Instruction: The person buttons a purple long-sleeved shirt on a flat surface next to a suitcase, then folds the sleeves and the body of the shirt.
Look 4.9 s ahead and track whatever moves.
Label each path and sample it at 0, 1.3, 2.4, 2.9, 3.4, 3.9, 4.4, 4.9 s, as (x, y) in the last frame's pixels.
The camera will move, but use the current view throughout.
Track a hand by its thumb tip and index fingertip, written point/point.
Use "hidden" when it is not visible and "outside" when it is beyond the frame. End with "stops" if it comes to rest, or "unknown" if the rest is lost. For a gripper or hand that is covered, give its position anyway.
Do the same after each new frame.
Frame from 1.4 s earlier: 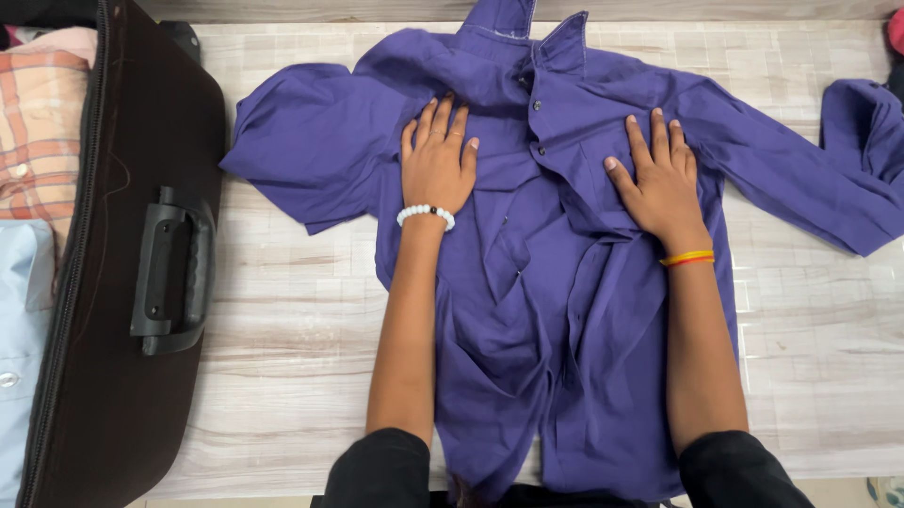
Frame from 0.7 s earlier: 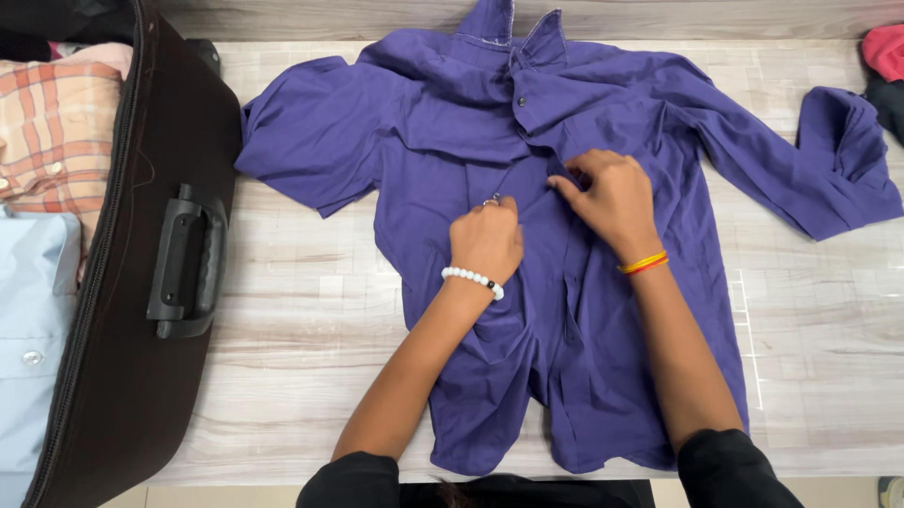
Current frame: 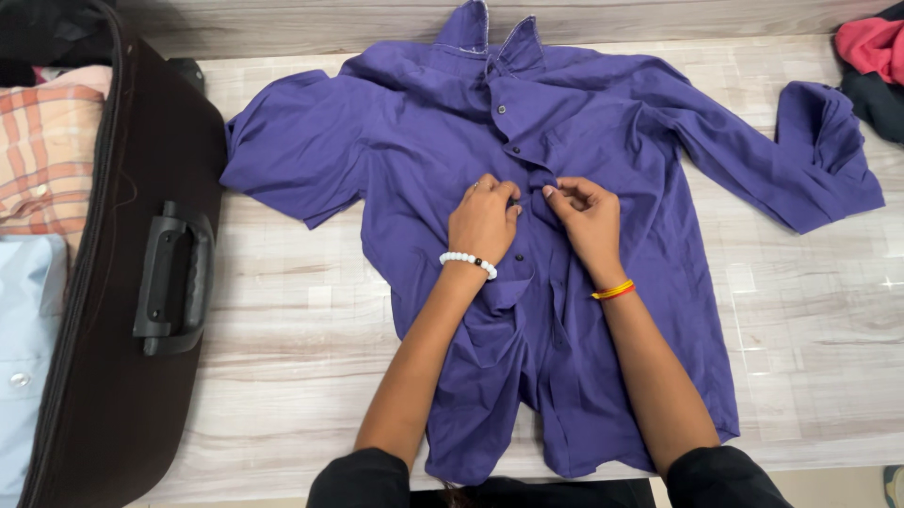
left hand: (518, 210)/(515, 198) (521, 195)/(518, 187) (524, 197)/(520, 190) (517, 197)/(515, 188) (518, 198)/(510, 186) (503, 195)/(508, 179) (469, 187)/(456, 151) (488, 223)/(487, 216)
right hand: (547, 190)/(550, 188) (535, 200)/(534, 193) (529, 203)/(528, 189) (527, 202)/(527, 193) (531, 196)/(529, 191) (549, 188)/(551, 183) (601, 180)/(608, 153) (599, 129)/(603, 116)

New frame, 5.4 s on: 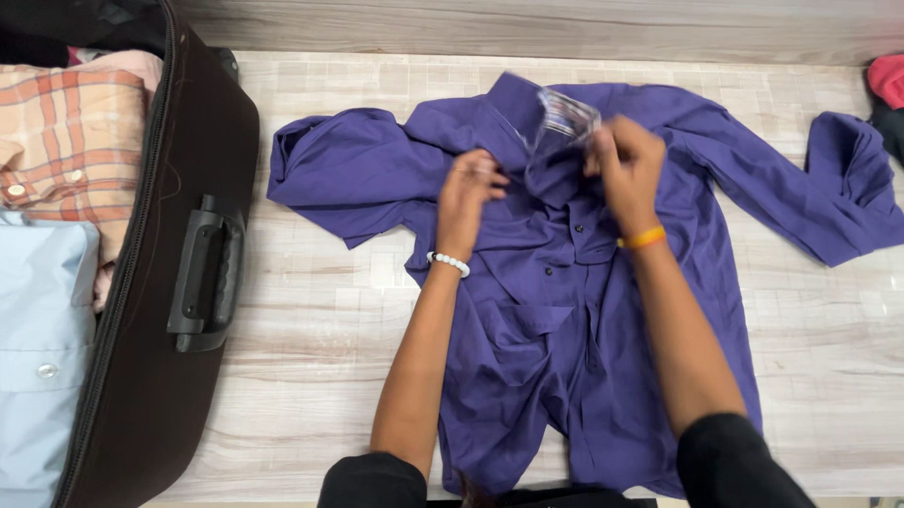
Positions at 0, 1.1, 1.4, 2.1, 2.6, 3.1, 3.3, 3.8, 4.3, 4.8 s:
left hand: (490, 170)/(493, 155) (490, 165)/(495, 149) (529, 181)/(519, 147) (519, 180)/(532, 186) (501, 162)/(513, 168) (485, 153)/(495, 152) (492, 157)/(506, 158) (491, 171)/(477, 143) (491, 157)/(463, 103) (434, 165)/(401, 128)
right hand: (590, 132)/(587, 152) (622, 169)/(609, 165) (616, 168)/(599, 173) (662, 159)/(627, 193) (644, 153)/(619, 184) (637, 160)/(621, 157) (642, 151)/(618, 159) (644, 171)/(659, 159) (628, 169)/(660, 112) (619, 187)/(659, 146)

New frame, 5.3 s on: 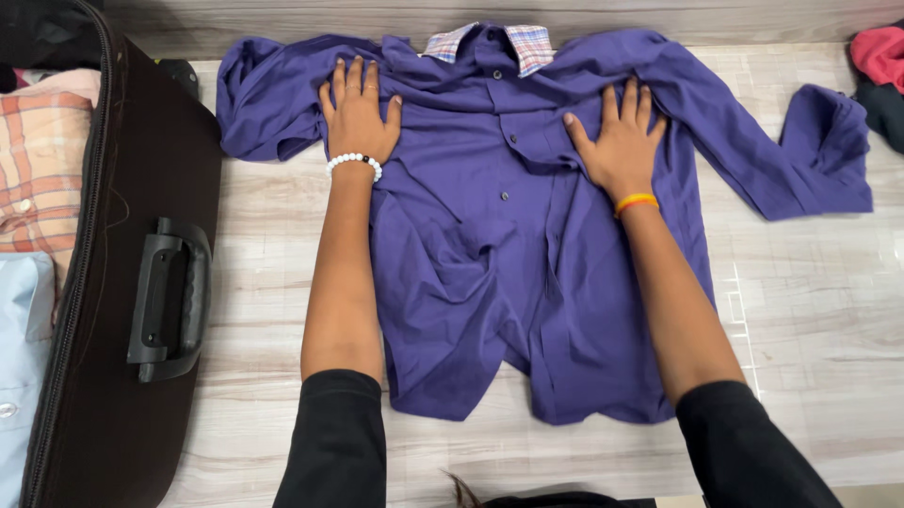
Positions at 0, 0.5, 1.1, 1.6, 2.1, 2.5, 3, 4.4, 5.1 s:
purple long-sleeved shirt: (525, 190) (520, 172) (534, 190) (536, 188) (541, 190) (540, 194) (536, 192) stops
left hand: (397, 99)/(369, 62) (395, 117)/(378, 73) (377, 313)/(372, 281) (430, 372)/(450, 358) (420, 338)/(416, 288) (385, 315)/(393, 302) (390, 303)/(382, 279) (511, 171)/(508, 165) (520, 166)/(516, 163)
right hand: (569, 119)/(613, 84) (575, 109)/(580, 106) (547, 233)/(551, 230) (586, 369)/(584, 338) (595, 294)/(601, 282) (558, 220)/(578, 200) (563, 218)/(579, 219) (534, 172)/(543, 170) (535, 162)/(538, 160)

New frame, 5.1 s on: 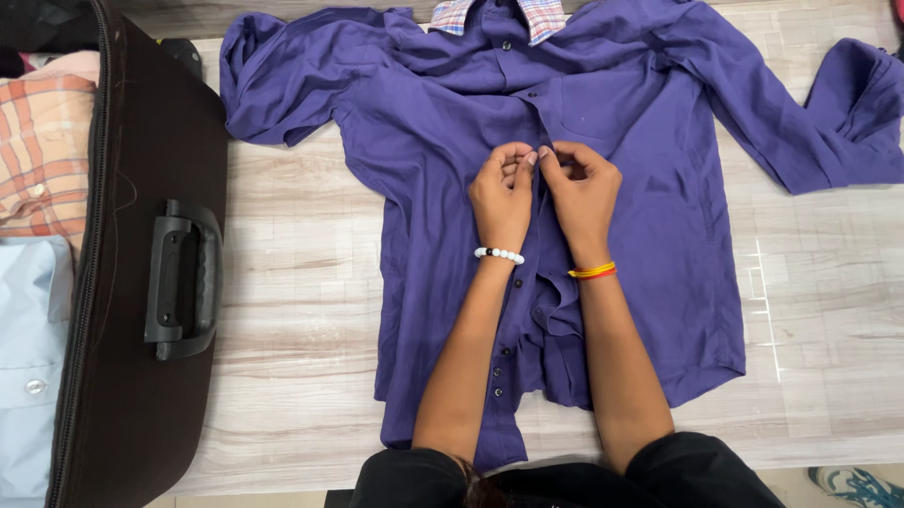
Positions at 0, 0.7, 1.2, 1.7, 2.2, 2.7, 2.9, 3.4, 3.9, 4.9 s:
left hand: (531, 154)/(527, 151) (535, 164)/(532, 157) (532, 158)/(527, 152) (536, 159)/(530, 152) (537, 160)/(532, 152) (533, 159)/(533, 151) (535, 158)/(531, 151) (530, 157)/(528, 150) (535, 159)/(526, 148) (514, 212)/(513, 196)
right hand: (547, 150)/(550, 148) (542, 160)/(543, 150) (548, 163)/(547, 159) (551, 164)/(551, 155) (553, 161)/(552, 154) (547, 165)/(545, 156) (544, 168)/(544, 158) (544, 160)/(545, 155) (543, 160)/(547, 156) (536, 208)/(553, 197)

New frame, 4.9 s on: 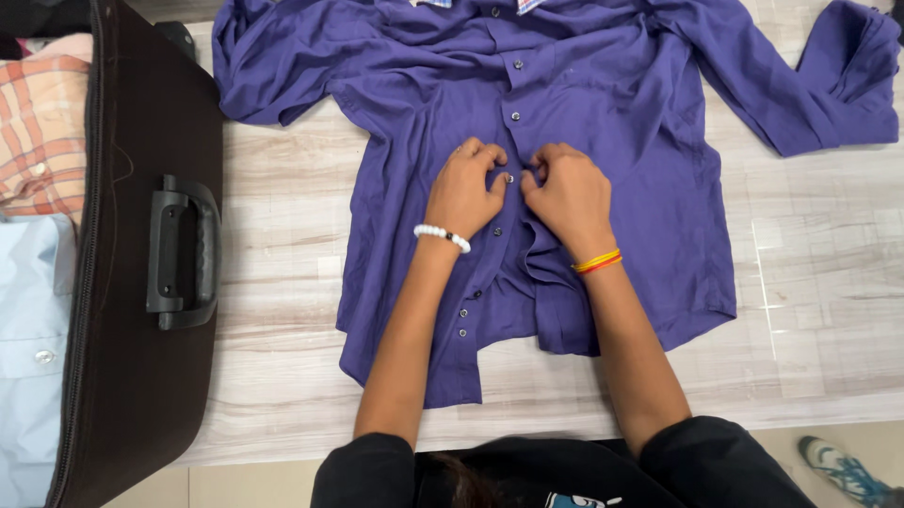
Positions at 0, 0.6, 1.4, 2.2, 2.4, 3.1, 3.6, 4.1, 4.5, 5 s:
left hand: (501, 175)/(499, 159) (516, 164)/(513, 156) (519, 163)/(513, 153) (518, 163)/(513, 153) (516, 164)/(512, 153) (510, 165)/(507, 154) (510, 165)/(508, 155) (511, 164)/(508, 154) (508, 169)/(508, 152) (486, 154)/(483, 117)
right hand: (522, 170)/(539, 160) (533, 163)/(536, 158) (535, 164)/(534, 156) (535, 169)/(534, 160) (535, 168)/(531, 159) (519, 173)/(526, 163) (519, 175)/(524, 164) (522, 167)/(526, 157) (528, 168)/(531, 158) (530, 179)/(541, 128)

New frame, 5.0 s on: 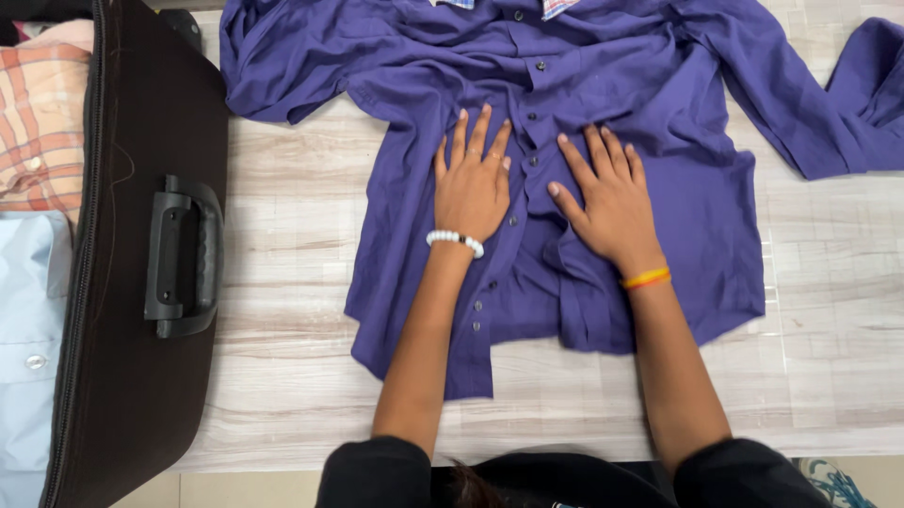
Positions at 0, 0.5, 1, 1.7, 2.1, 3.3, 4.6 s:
left hand: (505, 160)/(503, 122) (502, 108)/(502, 85) (513, 194)/(507, 181) (526, 184)/(524, 168) (524, 178)/(521, 167) (527, 180)/(523, 171) (520, 179)/(510, 166)
right hand: (551, 187)/(563, 134) (521, 183)/(548, 167) (545, 188)/(552, 184) (540, 184)/(542, 173) (547, 189)/(544, 177) (541, 182)/(542, 170) (528, 190)/(534, 176)

